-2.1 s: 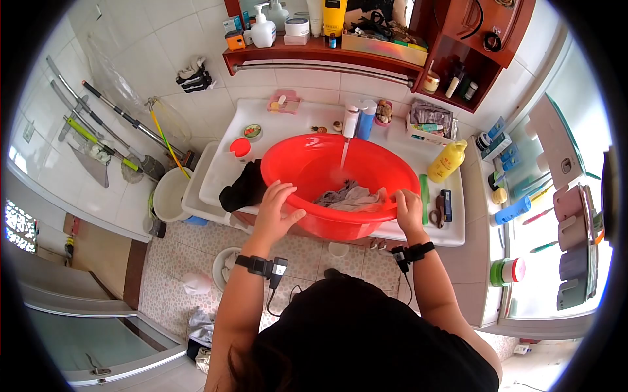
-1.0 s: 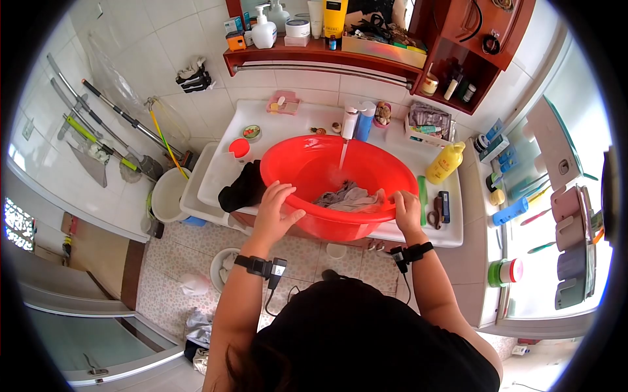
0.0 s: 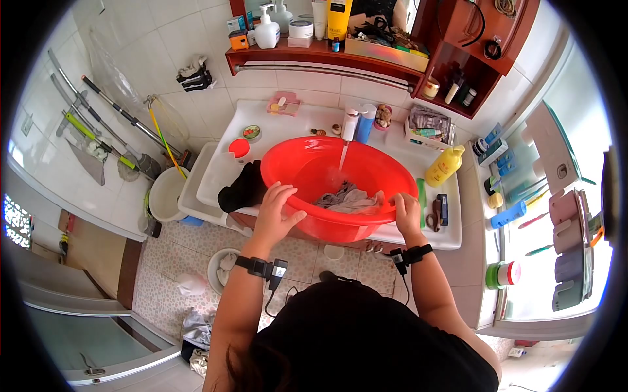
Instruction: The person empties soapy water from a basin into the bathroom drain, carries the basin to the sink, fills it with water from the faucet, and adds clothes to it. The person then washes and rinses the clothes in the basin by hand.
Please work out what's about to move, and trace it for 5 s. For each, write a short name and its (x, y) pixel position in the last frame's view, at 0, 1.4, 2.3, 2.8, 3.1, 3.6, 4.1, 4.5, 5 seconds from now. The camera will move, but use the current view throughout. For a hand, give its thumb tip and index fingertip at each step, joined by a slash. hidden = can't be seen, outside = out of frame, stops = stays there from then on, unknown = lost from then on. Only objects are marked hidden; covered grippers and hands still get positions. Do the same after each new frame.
red plastic basin with clothes: (339, 188) (339, 188) (321, 187) (329, 186) (333, 183) (334, 183) (337, 184) stops

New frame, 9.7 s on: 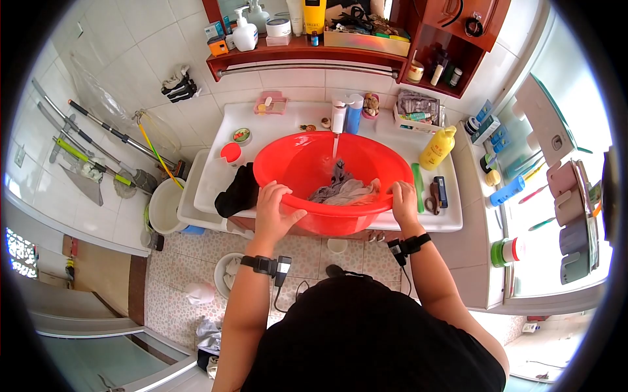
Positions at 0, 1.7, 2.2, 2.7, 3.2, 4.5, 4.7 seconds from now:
red plastic basin with clothes: (334, 182) (333, 183) (333, 182) (333, 182) (337, 180) (343, 165) (343, 165)
right hand: (395, 184)/(393, 190) (395, 183)/(393, 190) (395, 184)/(393, 191) (395, 184)/(393, 191) (398, 187)/(399, 187) (358, 121)/(352, 101) (358, 121)/(352, 101)

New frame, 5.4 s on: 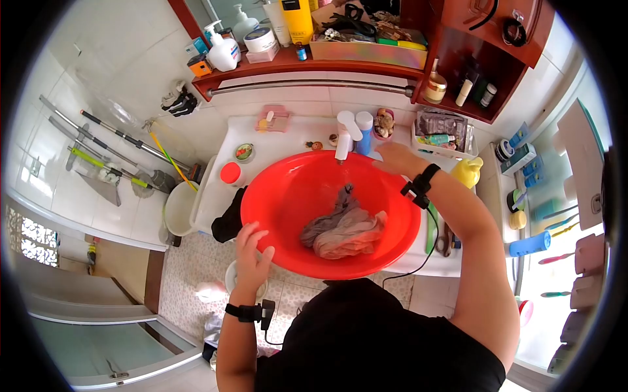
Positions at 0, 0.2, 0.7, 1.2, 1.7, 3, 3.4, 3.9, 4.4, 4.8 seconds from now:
red plastic basin with clothes: (331, 215) (331, 215) (334, 214) (331, 214) (324, 224) (226, 338) (263, 323) (288, 308) (292, 305) (294, 306)
left hand: (271, 246)/(261, 228) (251, 224)/(238, 214) (261, 217)/(260, 211) (258, 222)/(256, 208) (246, 236)/(244, 220) (196, 361)/(182, 348) (230, 352)/(235, 347) (262, 338)/(270, 334) (267, 334)/(276, 332) (272, 336)/(280, 336)
right hand: (376, 164)/(379, 150) (395, 184)/(402, 173) (399, 198)/(406, 196) (398, 193)/(407, 191) (396, 195)/(403, 192) (287, 298)/(281, 297) (307, 287)/(306, 289) (317, 279)/(317, 282) (321, 276)/(321, 278) (322, 275)/(323, 277)

